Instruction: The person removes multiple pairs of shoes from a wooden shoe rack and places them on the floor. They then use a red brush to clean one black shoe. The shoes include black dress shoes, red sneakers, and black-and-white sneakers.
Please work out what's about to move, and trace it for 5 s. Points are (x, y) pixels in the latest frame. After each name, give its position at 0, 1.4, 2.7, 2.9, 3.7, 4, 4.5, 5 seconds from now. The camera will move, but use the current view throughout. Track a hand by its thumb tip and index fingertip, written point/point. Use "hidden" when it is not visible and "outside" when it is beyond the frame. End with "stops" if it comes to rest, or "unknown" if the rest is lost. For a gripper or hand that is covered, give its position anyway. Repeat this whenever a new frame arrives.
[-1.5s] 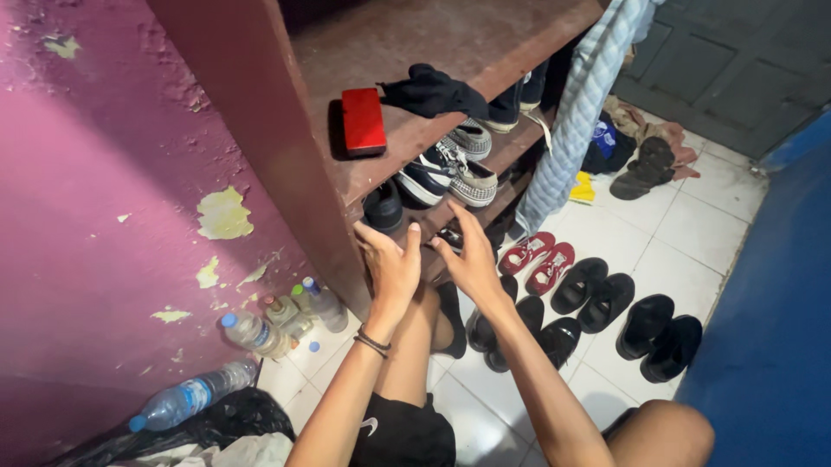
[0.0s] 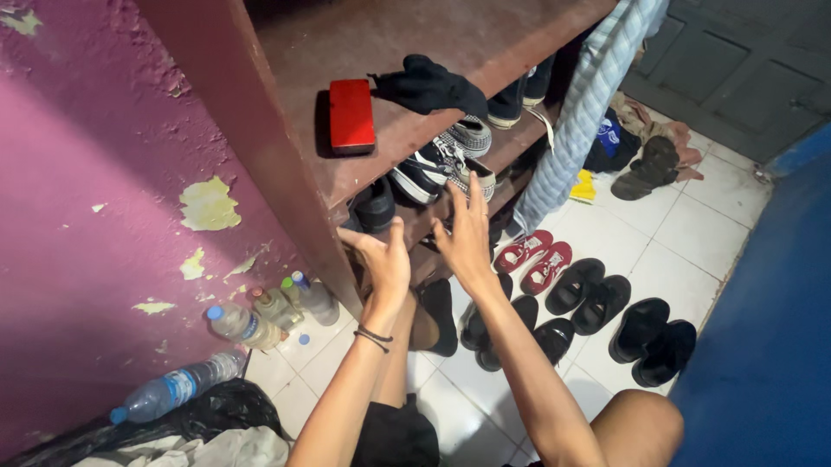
glossy black dress shoe: hidden (409, 188) (670, 345) (631, 371) (584, 359) (581, 357) (593, 352) (580, 381)
left hand: (398, 218)/(332, 222) (443, 227)/(396, 193) (558, 379)/(559, 348) (528, 393)/(525, 366) (508, 411)/(504, 391) (504, 410)/(501, 391) (517, 395)/(513, 374) (528, 347)/(525, 315)
right hand: (436, 223)/(452, 182) (411, 218)/(432, 156) (603, 372)/(629, 383) (582, 394)/(601, 403) (532, 401)/(537, 402) (534, 404)/(538, 407) (533, 389)/(544, 393) (540, 350)/(555, 339)

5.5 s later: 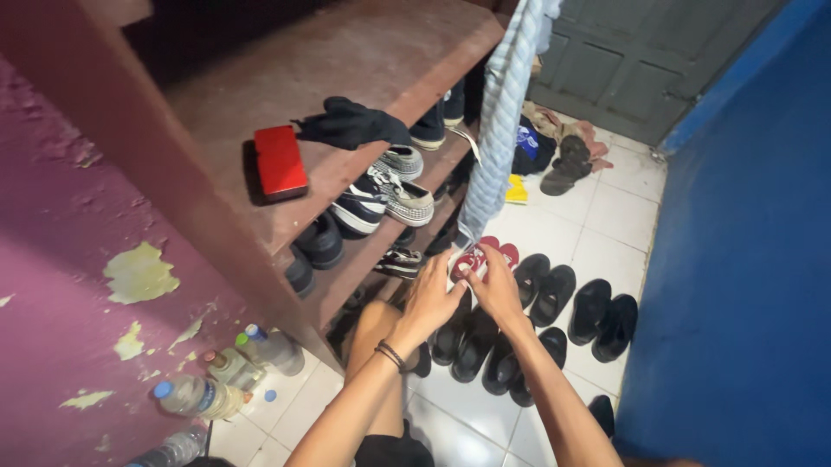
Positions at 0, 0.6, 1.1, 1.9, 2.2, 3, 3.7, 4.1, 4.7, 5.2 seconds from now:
black-and-white sneaker: (360, 205) (360, 205) (360, 205) (359, 202) (360, 204) (413, 194) (614, 290) (601, 372) (581, 384) (577, 383)
left hand: (464, 283)/(451, 248) (410, 253)/(386, 217) (390, 252)/(365, 217) (380, 261)/(355, 227) (376, 260)/(349, 228) (388, 263)/(362, 232) (528, 347)/(526, 320) (535, 385)/(534, 362) (518, 403)/(512, 385) (508, 397)/(504, 378)
right hand: (465, 270)/(481, 244) (417, 255)/(433, 222) (406, 242)/(419, 210) (361, 226)/(375, 186) (365, 228)/(373, 201) (437, 239)/(447, 210) (613, 332)/(640, 316) (591, 396)/(613, 381) (560, 411)/(575, 404) (561, 421)/(570, 420)

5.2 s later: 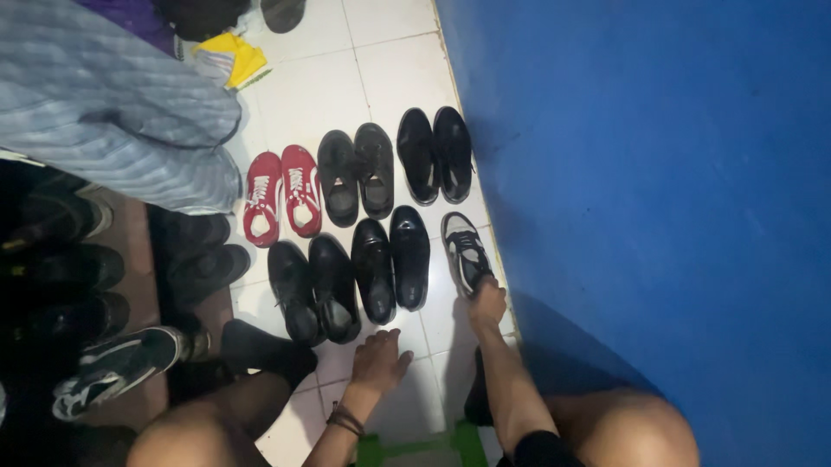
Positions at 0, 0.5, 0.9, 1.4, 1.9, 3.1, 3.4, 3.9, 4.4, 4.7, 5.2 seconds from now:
black-and-white sneaker: (466, 253) (482, 245) stops
black-and-white sneaker: hidden hidden hidden hidden hidden hidden hidden outside outside (227, 430) (422, 331)
left hand: (409, 355)/(395, 332) (409, 347)/(394, 323) (403, 330)/(388, 309) (183, 418)/(146, 392) outside outside outside outside outside (332, 457)/outside (418, 390)/(380, 334)
right hand: (476, 295)/(482, 287) (481, 284)/(496, 275) (445, 287)/(451, 268) (224, 320)/(212, 297) (54, 424)/(30, 384) outside outside outside outside (360, 463)/(300, 423) (426, 353)/(437, 321)

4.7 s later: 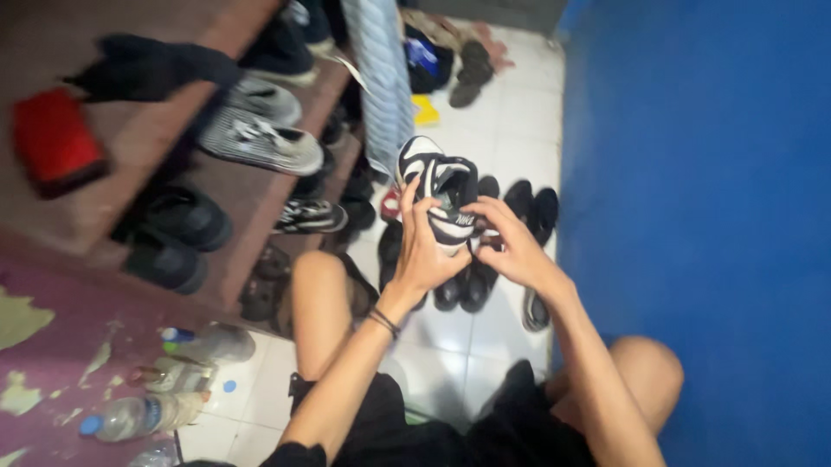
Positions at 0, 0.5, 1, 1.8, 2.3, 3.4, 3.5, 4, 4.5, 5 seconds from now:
black-and-white sneaker: (439, 192) (495, 277) (503, 304) (501, 296) (504, 295) (504, 282) (504, 281) (502, 265) (501, 278) (501, 278)
left hand: (465, 245)/(434, 201) (472, 320)/(462, 271) (458, 354)/(447, 319) (454, 343)/(442, 318) (418, 292)/(399, 260) (421, 289)/(407, 256) (424, 288)/(405, 257) (455, 282)/(437, 250) (473, 277)/(468, 249) (464, 280)/(460, 253)
right hand: (481, 252)/(467, 210) (494, 288)/(508, 274) (497, 322)/(509, 313) (495, 322)/(508, 299) (485, 314)/(512, 304) (488, 300)/(506, 286) (490, 300)/(508, 286) (491, 279)/(510, 261) (518, 252)/(532, 237) (537, 240)/(542, 242)

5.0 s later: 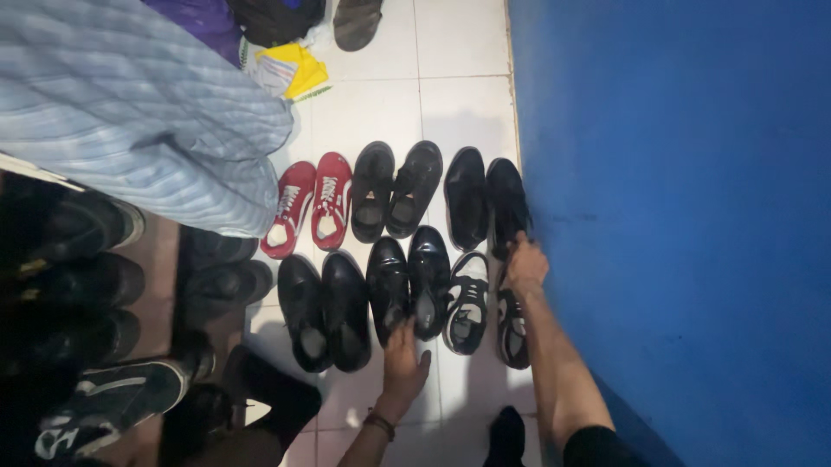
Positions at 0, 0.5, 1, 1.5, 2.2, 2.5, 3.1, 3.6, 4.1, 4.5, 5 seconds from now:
black leather ankle boot: (508, 205) (517, 215) (496, 257) (420, 458) outside outside outside outside outside outside (468, 424)
left hand: (425, 352)/(410, 316) (429, 355)/(398, 317) (359, 423)/(300, 372) outside outside outside outside unknown
right hand: (510, 243)/(517, 240) (532, 239)/(544, 223) (573, 329)/(568, 310) outside outside outside outside outside outside outside outside

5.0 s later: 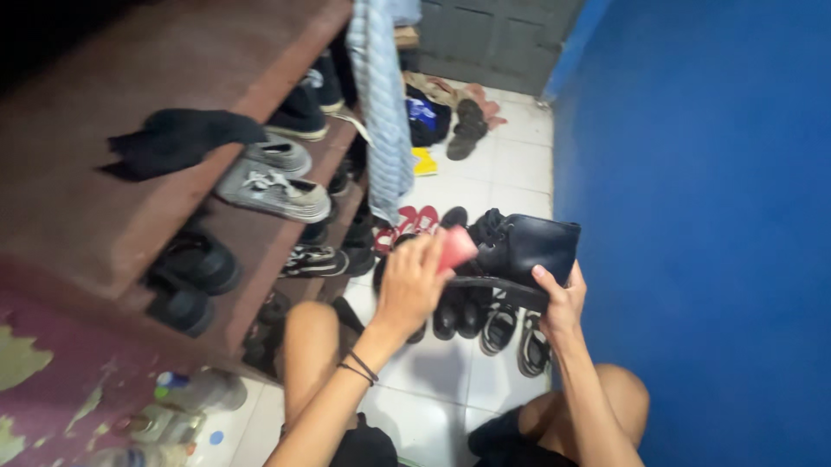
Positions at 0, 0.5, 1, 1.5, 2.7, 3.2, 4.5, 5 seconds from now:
black leather ankle boot: (504, 257) (528, 264) (527, 265) (523, 262) (522, 267) (521, 268) (515, 276) (519, 293)
red shoe brush: (448, 252) (458, 240) (480, 260) (496, 286) (438, 236) (467, 262) (497, 249) (528, 269)
left hand: (448, 270)/(436, 226) (476, 264)/(455, 226) (490, 281)/(470, 242) (495, 299)/(483, 256) (453, 258)/(432, 221) (476, 285)/(457, 243) (504, 273)/(493, 230) (529, 292)/(523, 247)
right hand: (536, 268)/(547, 248) (556, 282)/(568, 263) (557, 280)/(569, 261) (561, 281)/(573, 261) (554, 283)/(568, 264) (548, 283)/(566, 262) (537, 293)/(555, 273) (531, 299)/(549, 276)

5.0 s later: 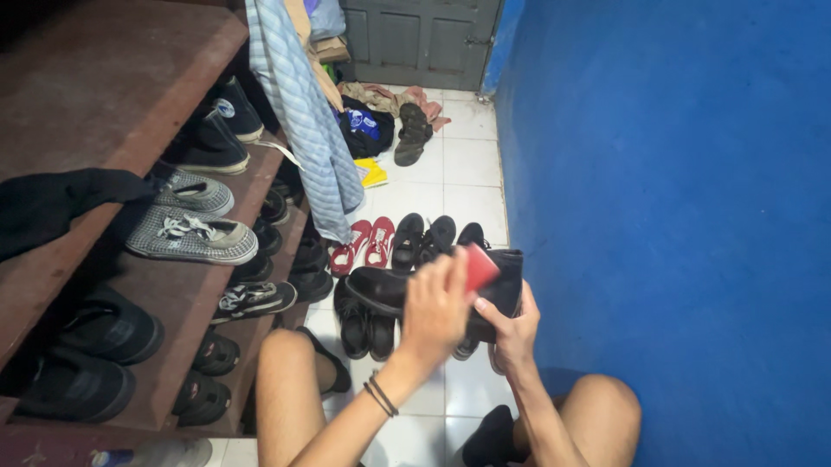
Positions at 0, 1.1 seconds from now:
left hand: (473, 296)/(460, 251) (466, 281)/(477, 233)

